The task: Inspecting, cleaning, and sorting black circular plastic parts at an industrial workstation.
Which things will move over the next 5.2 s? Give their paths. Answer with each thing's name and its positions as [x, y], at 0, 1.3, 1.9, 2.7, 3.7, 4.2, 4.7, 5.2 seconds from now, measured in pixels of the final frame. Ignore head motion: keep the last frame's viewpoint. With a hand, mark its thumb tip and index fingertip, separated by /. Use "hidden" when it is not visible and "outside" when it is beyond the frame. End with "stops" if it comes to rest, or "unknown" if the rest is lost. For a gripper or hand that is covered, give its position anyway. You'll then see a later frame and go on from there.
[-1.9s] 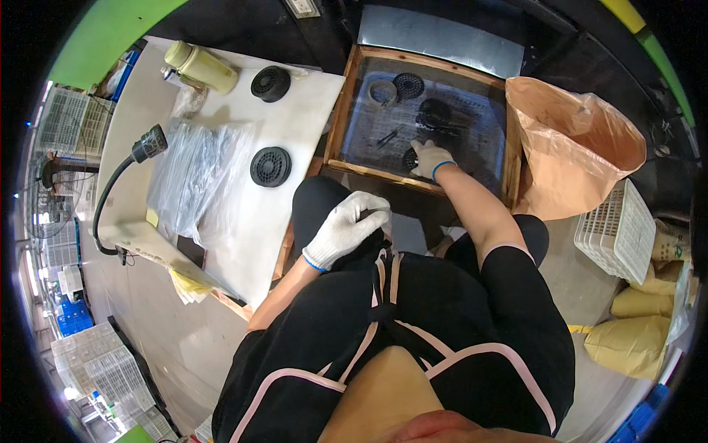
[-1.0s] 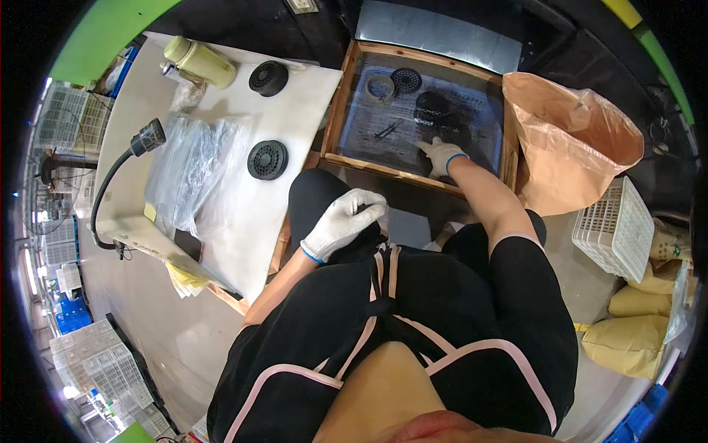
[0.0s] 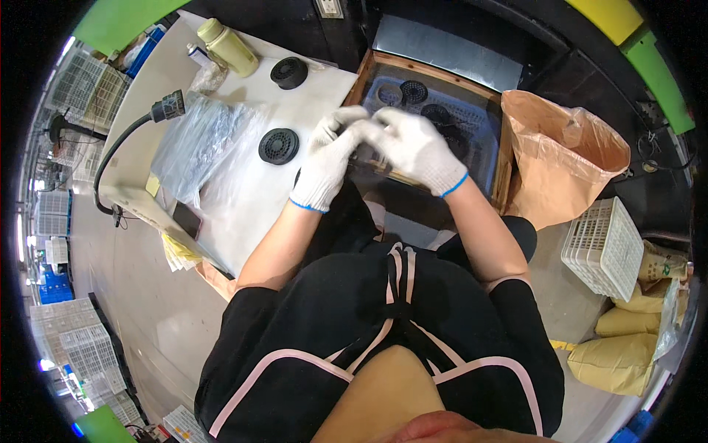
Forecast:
black perforated plastic disc: [371, 158] [370, 154] [366, 170] [277, 145] stops
black perforated plastic disc: [436, 115] [436, 115] [436, 115] [436, 115] [435, 130] [450, 134] [426, 172] [405, 161]
pink-handled trimming knife: hidden [403, 160] [386, 175] hidden [460, 163] [468, 172] hidden hidden
left hand: [359, 125]/[363, 122] [329, 116]/[353, 122] [358, 135]/[358, 145] [352, 139]/[351, 131] [419, 103]/[425, 100] [432, 125]/[436, 120] [422, 148]/[424, 136] [403, 127]/[407, 123]
right hand: [364, 129]/[380, 133] [385, 130]/[376, 143] [371, 143]/[358, 159] [464, 124]/[465, 132] [450, 140]/[450, 140] [465, 145]/[461, 150] [455, 136]/[453, 134] [442, 144]/[442, 147]

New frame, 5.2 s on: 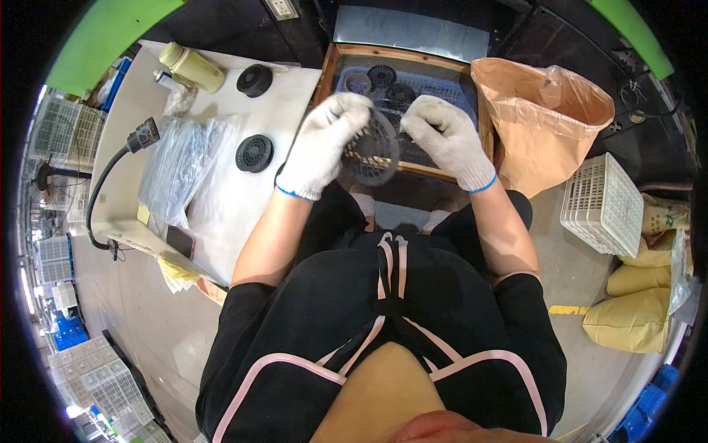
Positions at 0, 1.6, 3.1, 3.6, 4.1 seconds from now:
black perforated plastic disc: [370, 146] [290, 141] [252, 153] stops
black perforated plastic disc: [426, 125] [426, 125] [404, 151] [366, 166] [364, 167]
pink-handled trimming knife: hidden [383, 131] [433, 112] [386, 183] [395, 128]
left hand: [362, 113]/[366, 108] [279, 132]/[278, 130] [381, 135]/[389, 128] [335, 109]/[354, 122] [319, 109]/[343, 121]
right hand: [405, 123]/[407, 125] [371, 129]/[376, 142] [416, 112]/[406, 124] [379, 128]/[364, 135] [376, 124]/[366, 134]

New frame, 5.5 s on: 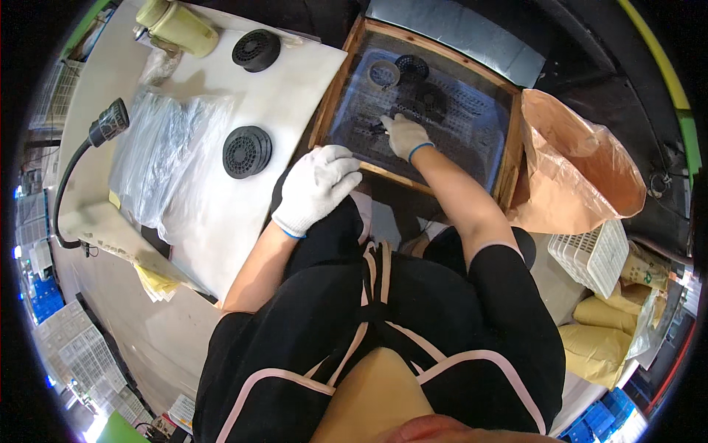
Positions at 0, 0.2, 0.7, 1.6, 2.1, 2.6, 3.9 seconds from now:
black perforated plastic disc: hidden hidden hidden [410, 115] [397, 165] [404, 181] [419, 220]
thin black plastic sprue: [378, 130] [420, 124] [565, 125] hidden hidden hidden hidden
left hand: [349, 172]/[349, 163] [349, 160]/[348, 151] [342, 160]/[341, 153] [347, 156]/[343, 151] [398, 139]/[420, 150] [411, 178]/[406, 164] [396, 144]/[413, 169]
right hand: [392, 133]/[391, 129] [397, 138]/[395, 135] [557, 129]/[565, 124] [422, 105]/[432, 102] [439, 156]/[437, 140] [548, 143]/[555, 137] [445, 181]/[421, 185]

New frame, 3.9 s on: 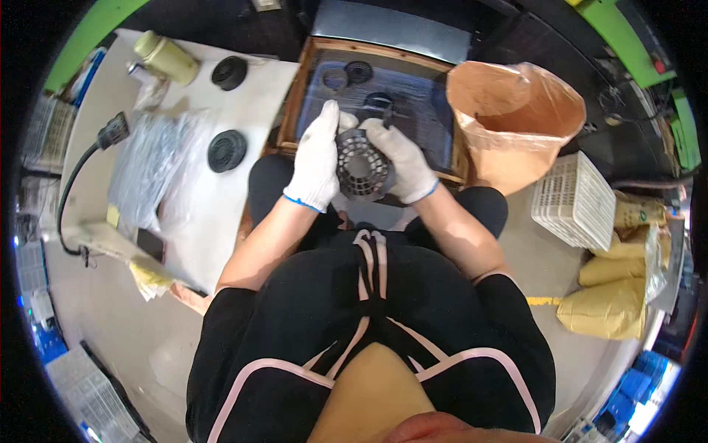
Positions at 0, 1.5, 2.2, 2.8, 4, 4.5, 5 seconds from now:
black perforated plastic disc: [363, 165] [343, 113] [334, 162] [224, 148] stops
black perforated plastic disc: [378, 106] [378, 106] [378, 106] [378, 106] [335, 120] [339, 154] [336, 170]
pink-handled trimming knife: hidden [385, 128] [357, 124] [369, 194] hidden hidden [359, 126]
left hand: [329, 107]/[347, 124] [290, 109]/[325, 106] [313, 131]/[322, 127] [223, 133]/[215, 136] [306, 115]/[321, 119] [310, 105]/[320, 115] [302, 117]/[314, 130]
right hand: [372, 123]/[358, 137] [368, 97]/[355, 111] [339, 121]/[337, 139] [353, 166]/[344, 173] [355, 131]/[345, 113] [343, 117]/[331, 134] [339, 130]/[331, 143]

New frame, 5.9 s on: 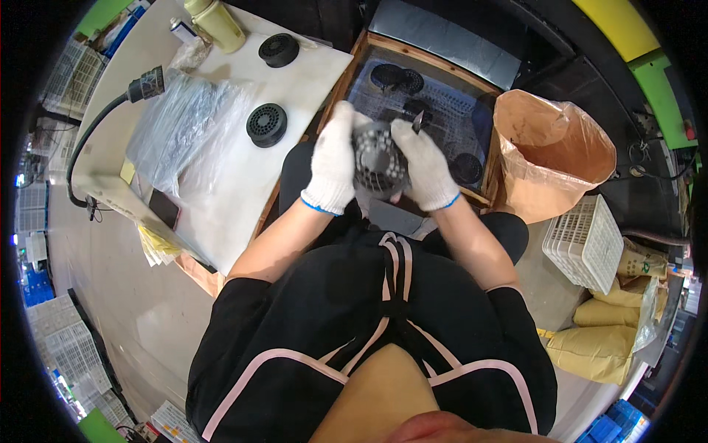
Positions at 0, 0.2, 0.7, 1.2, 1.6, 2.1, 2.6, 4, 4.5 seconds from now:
black perforated plastic disc: [379, 159] [384, 155] [374, 163] [263, 117] [268, 124] [262, 125] stops
black perforated plastic disc: [418, 112] [418, 112] [418, 112] [418, 112] [415, 112] [403, 114] [406, 99] [387, 133] [385, 152]
pink-handled trimming knife: [408, 157] [404, 148] [396, 129] [397, 164] [415, 146] [433, 127] hidden hidden hidden
left hand: [348, 109]/[364, 118] [362, 117]/[371, 121] [369, 126]/[375, 128] [255, 94]/[250, 100] [290, 114]/[283, 106] [378, 129]/[374, 117] [390, 93]/[393, 91] [369, 111]/[378, 115] [368, 113]/[376, 117]
right hand: [406, 114]/[384, 128] [391, 118]/[386, 134] [374, 130]/[374, 139] [393, 135]/[384, 140] [412, 122]/[424, 112] [417, 118]/[426, 117] [539, 111]/[556, 102] [400, 125]/[399, 132] [387, 127]/[390, 141]

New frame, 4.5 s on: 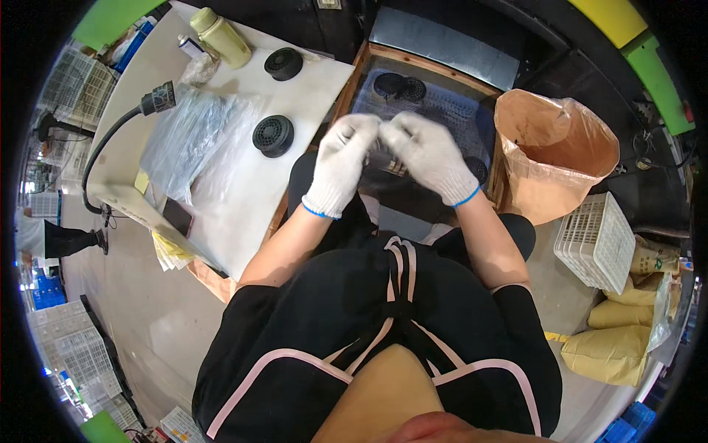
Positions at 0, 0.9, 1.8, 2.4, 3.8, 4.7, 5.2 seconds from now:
black perforated plastic disc: [383, 155] [318, 135] [267, 117] [267, 117] [267, 117] [271, 116] [278, 131]
black perforated plastic disc: [389, 85] [389, 85] [389, 84] [389, 120] [385, 168] [355, 143] [294, 127]
pink-handled trimming knife: hidden [387, 179] hidden hidden [420, 132] [391, 162] [330, 140]
left hand: [365, 119]/[374, 122] [308, 114]/[306, 120] [359, 157]/[359, 149] [378, 111]/[386, 110] [372, 109]/[381, 119] [267, 109]/[258, 100] [274, 129]/[268, 116]
right hand: [384, 131]/[389, 145] [374, 150]/[366, 163] [400, 86]/[398, 98] [417, 110]/[425, 107] [405, 125]/[392, 141] [367, 137]/[367, 144] [306, 125]/[312, 130]

